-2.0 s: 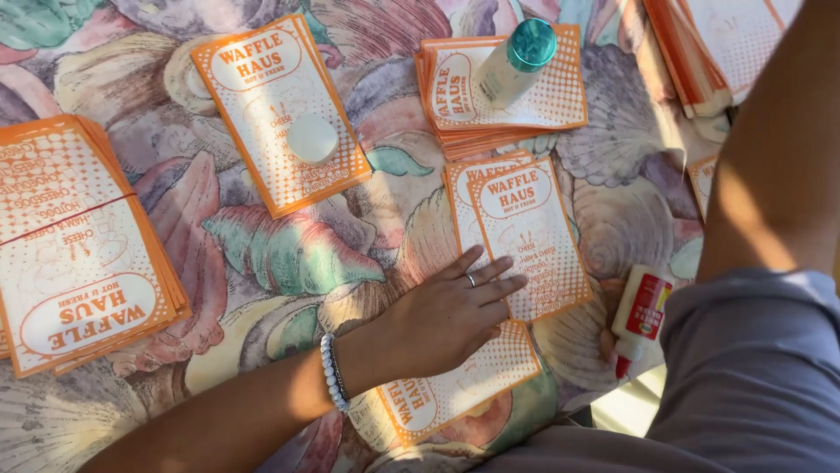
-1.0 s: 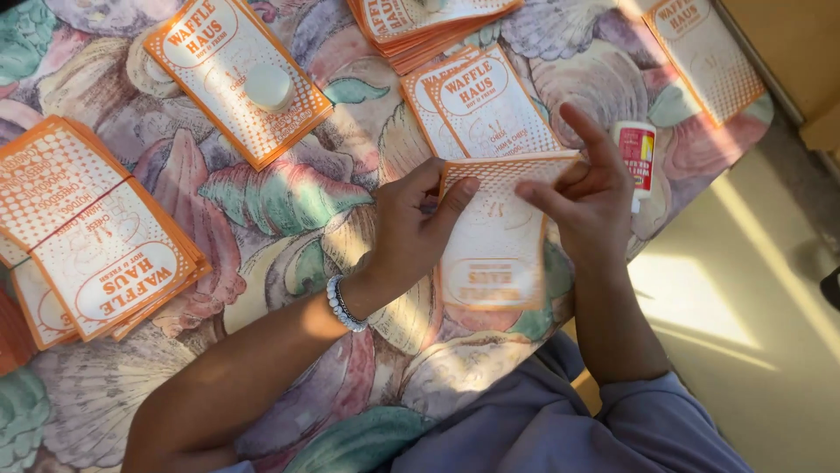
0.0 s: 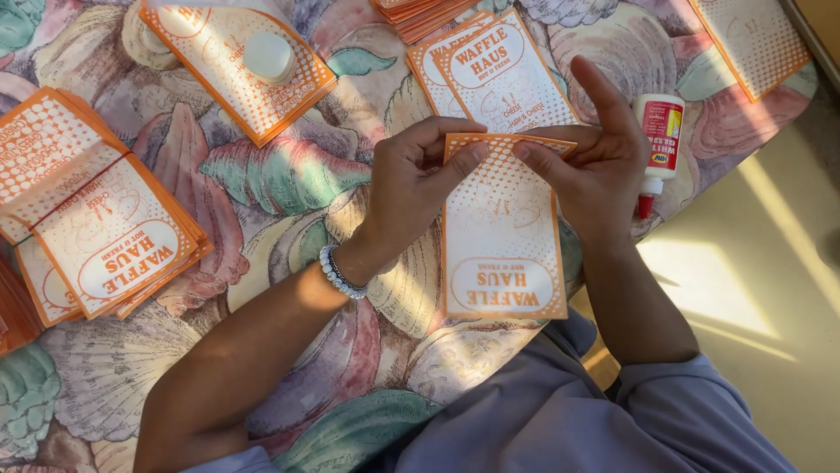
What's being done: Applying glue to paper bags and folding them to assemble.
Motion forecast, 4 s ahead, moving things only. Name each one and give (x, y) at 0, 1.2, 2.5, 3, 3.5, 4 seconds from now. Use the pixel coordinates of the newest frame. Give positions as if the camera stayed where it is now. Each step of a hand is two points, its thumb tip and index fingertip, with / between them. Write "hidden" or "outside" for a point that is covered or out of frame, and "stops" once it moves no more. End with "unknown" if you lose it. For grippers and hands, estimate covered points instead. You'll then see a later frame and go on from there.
orange and white Waffle Haus paper bag: (504, 225) (507, 193) (539, 182) stops
left hand: (484, 148)/(483, 147) (444, 136)/(450, 100) (458, 142)/(459, 134) (461, 144)/(457, 133) (461, 144)/(458, 134) (455, 140)/(463, 135)
right hand: (516, 148)/(582, 65) (528, 172)/(552, 60) (613, 147)/(700, 77) (609, 151)/(691, 74) (611, 150)/(695, 75) (618, 142)/(697, 72)

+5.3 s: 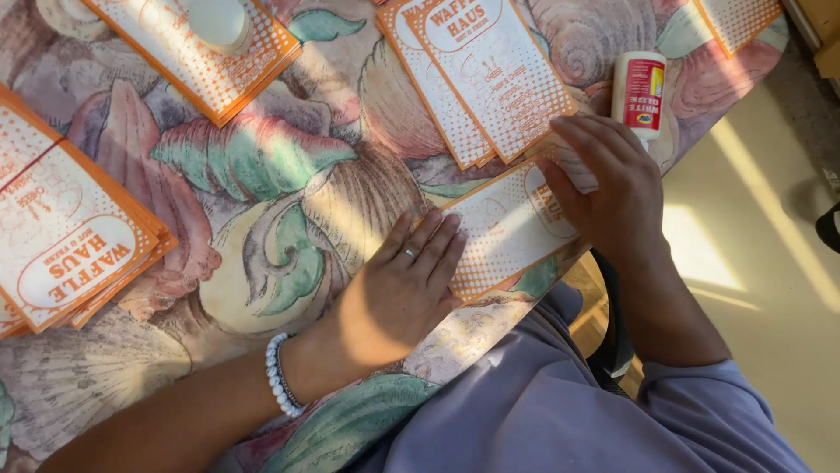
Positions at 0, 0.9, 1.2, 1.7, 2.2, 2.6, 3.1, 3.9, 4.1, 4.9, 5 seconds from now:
orange and white Waffle Haus paper bag: (505, 230) (506, 242) (553, 263) (726, 0) outside outside outside outside stops
orange and white Waffle Haus paper bag: (492, 68) (492, 68) (492, 68) (492, 68) (492, 68) (494, 67) (491, 73) (503, 66) (500, 74) (492, 138) (496, 134)
left hand: (462, 294)/(463, 236) (453, 300)/(463, 245) (494, 355)/(506, 294) (474, 276)/(485, 233) (466, 127)/(478, 75) (462, 134)/(476, 85) (461, 136)/(475, 87) (472, 131)/(453, 57) (473, 127)/(459, 29) (447, 85)/(482, 63) (442, 92)/(480, 70)
right hand: (538, 165)/(543, 137) (583, 181)/(578, 171) (551, 287)/(631, 221) (760, 10)/outside outside outside outside (545, 88)/(572, 23) (552, 82)/(572, 47) (560, 139)/(573, 121) (568, 133)/(584, 108)

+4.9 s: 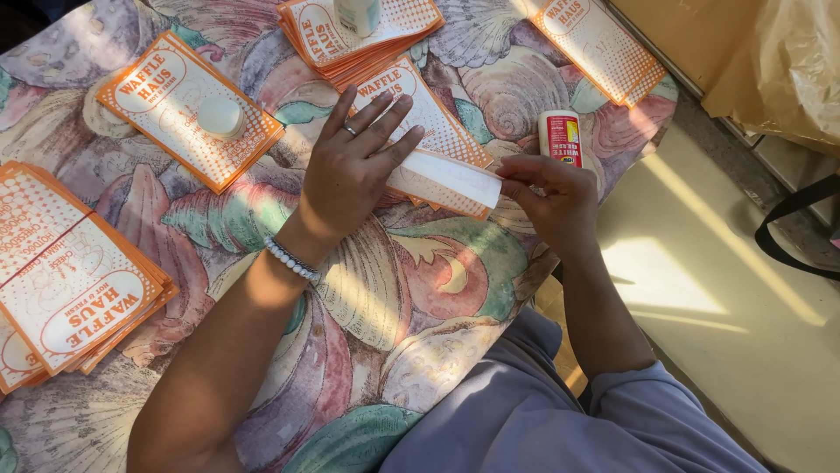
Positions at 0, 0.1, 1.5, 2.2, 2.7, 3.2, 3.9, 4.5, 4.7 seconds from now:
white glue bottle with red nozzle: (562, 139) (562, 139) (629, 123) (496, 237) (491, 261) (490, 265) (547, 208) (537, 207) (537, 212)
left hand: (396, 145)/(422, 127) (393, 150)/(419, 132) (436, 221)/(451, 175) (426, 268)/(456, 203) stops
right hand: (499, 180)/(506, 165) (505, 175)/(514, 154) (596, 124)/(606, 119) (462, 264)/(482, 216) (459, 263)/(478, 249) (461, 257)/(481, 247) (517, 207)/(577, 208) (516, 199)/(564, 204) (509, 207)/(544, 190)

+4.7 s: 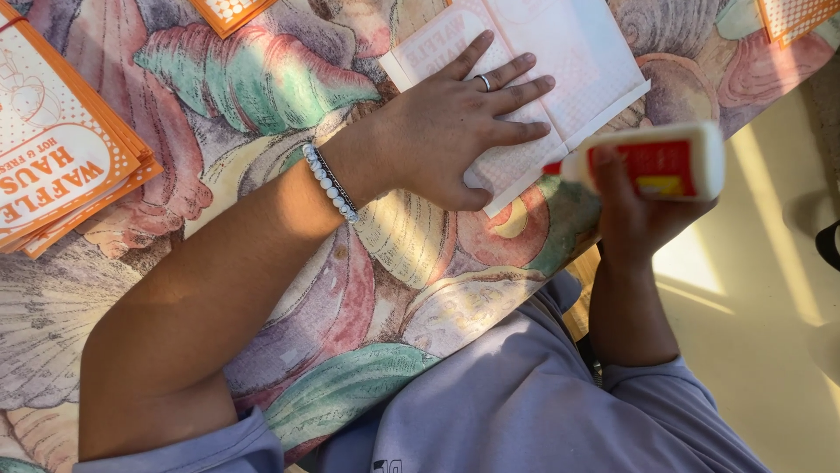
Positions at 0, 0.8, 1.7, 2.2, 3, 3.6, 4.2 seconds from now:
white glue bottle with red nozzle: (646, 163) (686, 140) (735, 137) (598, 222) (628, 212) (659, 198) (642, 193)
left hand: (482, 200)/(546, 129) (486, 202)/(553, 131) (566, 147)/(582, 107) (516, 185)/(546, 142) (500, 211)/(534, 149) stops
right hand: (603, 147)/(655, 134) (648, 130)/(716, 148) (704, 130)/(692, 128) (546, 213)/(585, 203) (573, 191)/(613, 206) (612, 172)/(644, 172) (622, 170)/(665, 161)

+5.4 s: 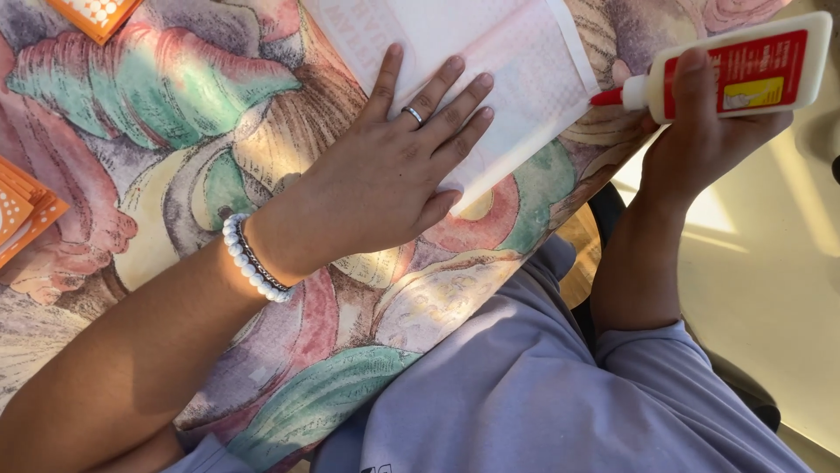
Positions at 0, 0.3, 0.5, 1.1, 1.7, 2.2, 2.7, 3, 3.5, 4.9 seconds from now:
orange and white Waffle Haus paper bag: (459, 63) (478, 76) (484, 77) (477, 73) (476, 49) (501, 155) (478, 213) (506, 167) (497, 133) (476, 132)
white glue bottle with red nozzle: (728, 75) (728, 80) (716, 87) (732, 19) outside stops
left hand: (463, 195)/(493, 114) (464, 195)/(492, 112) (460, 195)/(494, 110) (461, 195)/(492, 115) (473, 214)/(506, 202) outside (488, 117)/(494, 142) (467, 112)/(455, 103) (459, 65)/(452, 36) (432, 36)/outside
right hand: (686, 65)/(742, 80) (686, 67)/(741, 82) (688, 65)/(740, 86) outside/(731, 17) (551, 24)/outside (543, 58)/(546, 37) (493, 108)/(471, 48) outside (510, 77)/outside (565, 25)/(561, 10)

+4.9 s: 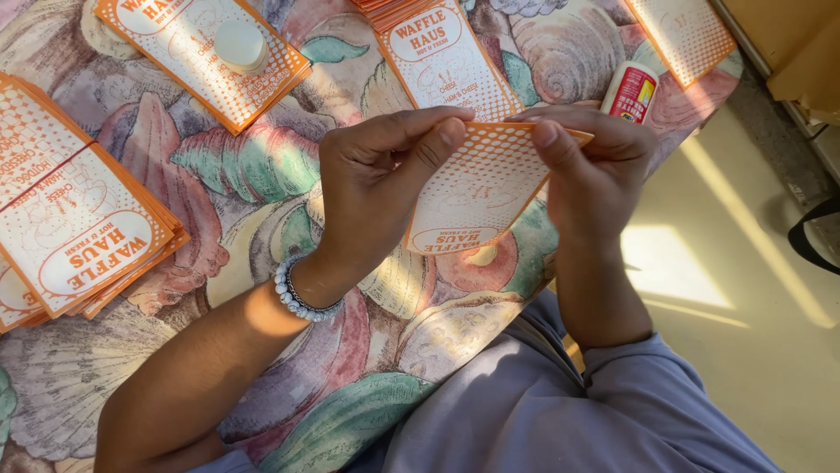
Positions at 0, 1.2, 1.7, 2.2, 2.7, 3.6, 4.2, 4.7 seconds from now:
orange and white Waffle Haus paper bag: (483, 184) (506, 164) (512, 164) (507, 171) (510, 164) (474, 182) (455, 196) (438, 196)
left hand: (458, 129)/(465, 112) (458, 143)/(453, 152) (441, 128)/(441, 124) (435, 129)/(430, 122) (425, 124)/(421, 118) (402, 176)/(405, 177) (426, 243)/(424, 196) (404, 252)/(409, 202)
right hand: (534, 126)/(532, 118) (552, 169)/(603, 103) (580, 145)/(651, 90) (571, 147)/(634, 96) (592, 144)/(657, 82) (532, 124)/(532, 103) (491, 134)/(486, 124) (576, 278)/(610, 209)

